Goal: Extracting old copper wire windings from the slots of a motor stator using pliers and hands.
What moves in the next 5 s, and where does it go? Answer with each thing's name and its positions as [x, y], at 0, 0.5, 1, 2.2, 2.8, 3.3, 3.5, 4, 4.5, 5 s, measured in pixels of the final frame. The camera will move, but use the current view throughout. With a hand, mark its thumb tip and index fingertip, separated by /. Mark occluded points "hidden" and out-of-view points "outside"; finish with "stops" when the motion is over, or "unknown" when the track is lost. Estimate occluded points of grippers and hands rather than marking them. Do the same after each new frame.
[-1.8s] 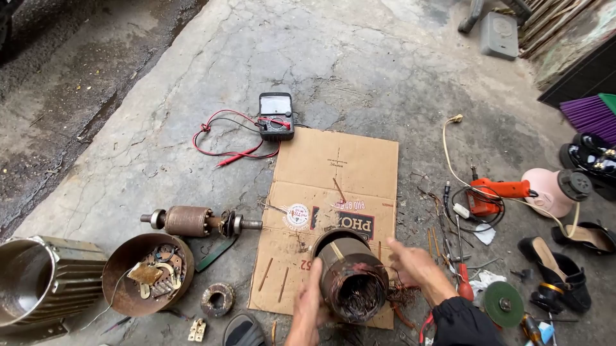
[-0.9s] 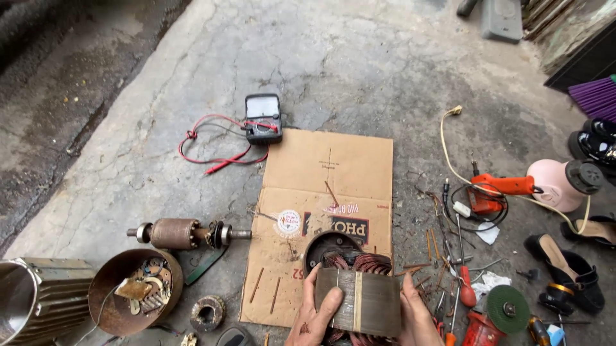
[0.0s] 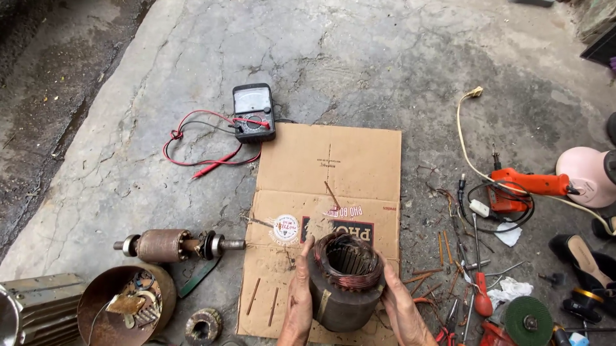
motor stator with copper windings: [346, 282] [353, 305] [347, 311] [337, 302] [335, 310] [337, 308] [338, 307] [347, 310] [350, 303] [349, 289]
left hand: [298, 260]/[312, 241] [326, 285]/[320, 260] [309, 291]/[318, 271] [291, 282]/[296, 262] [290, 284]/[298, 263] [308, 283]/[306, 262] [323, 287]/[310, 259] [329, 279]/[306, 247] [334, 272]/[312, 243] [317, 255]/[313, 238]
right hand: [389, 267]/[371, 249] [390, 288]/[370, 267] [381, 308]/[381, 285] [347, 325]/[353, 323] [349, 307]/[354, 281] [348, 299]/[351, 285] [351, 300]/[348, 289] [374, 298]/[370, 282] [365, 288]/[364, 281] [364, 278]/[363, 265]

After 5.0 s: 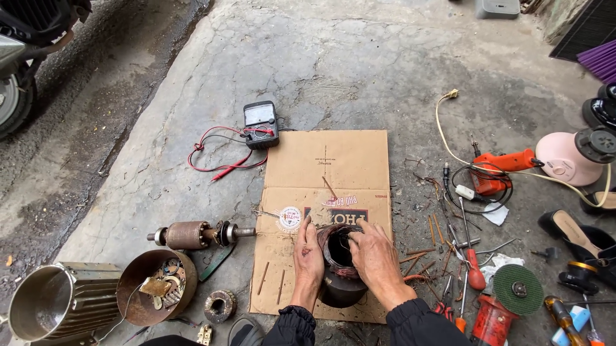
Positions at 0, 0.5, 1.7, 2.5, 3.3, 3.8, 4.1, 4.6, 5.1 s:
left hand: [311, 227]/[309, 218] [311, 225]/[310, 217] [311, 221]/[311, 217] [308, 228]/[309, 224] [307, 238]/[313, 231] [305, 243]/[314, 235] stops
right hand: [353, 245]/[352, 236] [348, 236]/[349, 243] [360, 239]/[352, 231] [369, 251]/[370, 249] [394, 269]/[382, 265] [381, 299]/[391, 296] [366, 286]/[373, 287] [375, 281]/[377, 287] [393, 305]/[391, 301]

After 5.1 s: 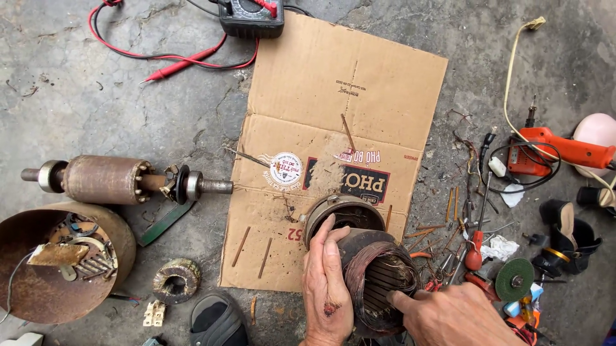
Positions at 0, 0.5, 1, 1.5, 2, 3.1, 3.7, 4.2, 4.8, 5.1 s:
right hand: [414, 314]/[410, 306] [450, 321]/[419, 294] [440, 307]/[420, 273] [420, 306]/[427, 302] [415, 303]/[425, 298] [408, 308]/[415, 309] [408, 300]/[413, 297] [404, 303]/[410, 303] [392, 301]/[396, 293] [440, 322]/[432, 313]

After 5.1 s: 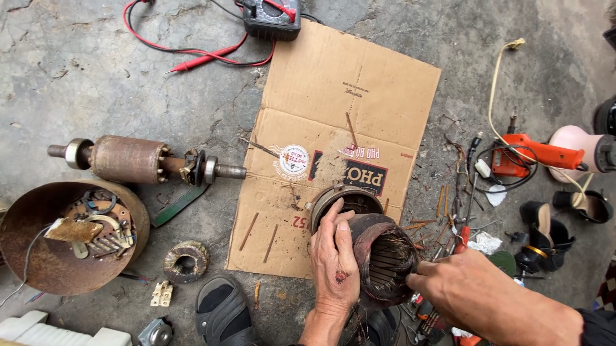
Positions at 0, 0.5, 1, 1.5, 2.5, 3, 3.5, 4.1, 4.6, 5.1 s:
red-handled pliers: hidden hidden hidden hidden [453, 307] [471, 298] [482, 291] [416, 274] [401, 273] [395, 269]
right hand: [434, 295]/[427, 288] [402, 279]/[399, 274] [395, 272]/[393, 265] [388, 269]/[386, 266] [487, 236]/[476, 247] unknown

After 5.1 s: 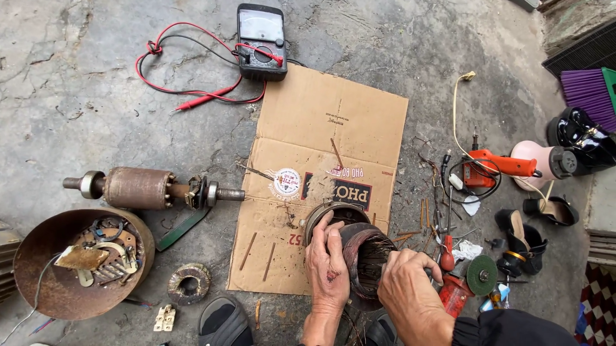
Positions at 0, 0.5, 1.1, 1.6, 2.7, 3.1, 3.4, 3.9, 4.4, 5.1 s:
motor stator with copper windings: [367, 263] [368, 264] [366, 273] [365, 280] [366, 288] [361, 283] [356, 285] [365, 273] [374, 274] [374, 268]
red-handled pliers: [387, 280] [380, 282] [376, 280] [364, 279] [372, 288] [366, 285] [410, 289] [492, 296] [434, 280] [404, 297]
left hand: [332, 233]/[332, 217] [335, 235]/[335, 217] [336, 231]/[341, 214] [378, 260]/[362, 234] [377, 257]/[365, 237] [375, 256]/[364, 235] [370, 255]/[362, 236] [373, 248]/[361, 233] [375, 252]/[366, 235] [372, 245]/[364, 233]
right hand: [402, 275]/[420, 266] [394, 277]/[402, 274] [393, 289]/[401, 281] [370, 288]/[389, 287] [383, 276]/[383, 305] [376, 282]/[382, 312] [361, 267]/[376, 270] [467, 294]/[449, 295] [429, 283]/[414, 280] [376, 302]/[394, 306]

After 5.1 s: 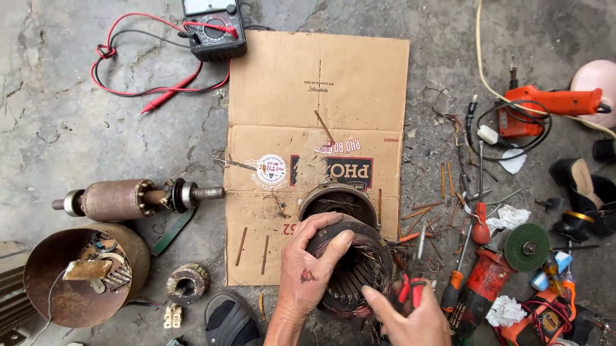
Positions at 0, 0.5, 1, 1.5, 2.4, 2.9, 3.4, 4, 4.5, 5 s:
motor stator with copper windings: [352, 266] [342, 263] [350, 242] [357, 245] [351, 242] [355, 244] [361, 249] [365, 249] [368, 247] [369, 252]
red-handled pliers: [414, 281] [380, 240] [473, 215] [407, 262] [407, 262] [407, 262] [407, 262] [407, 262] hidden hidden
long red-handled screwdriver: [480, 204] [480, 204] [480, 204] [484, 206] [497, 268] hidden hidden [404, 315] [390, 308] [385, 315]
left hand: [348, 239]/[342, 224] [332, 235]/[328, 219] [328, 225]/[313, 206] [330, 229]/[314, 207] [328, 223]/[322, 199] [368, 241]/[362, 218] [377, 246]/[372, 224] [378, 246]/[373, 223] stops
right hand: [372, 294]/[395, 296] [376, 275]/[379, 250] [454, 241]/[446, 237] [484, 222]/[487, 218] [513, 258]/[498, 237] unknown

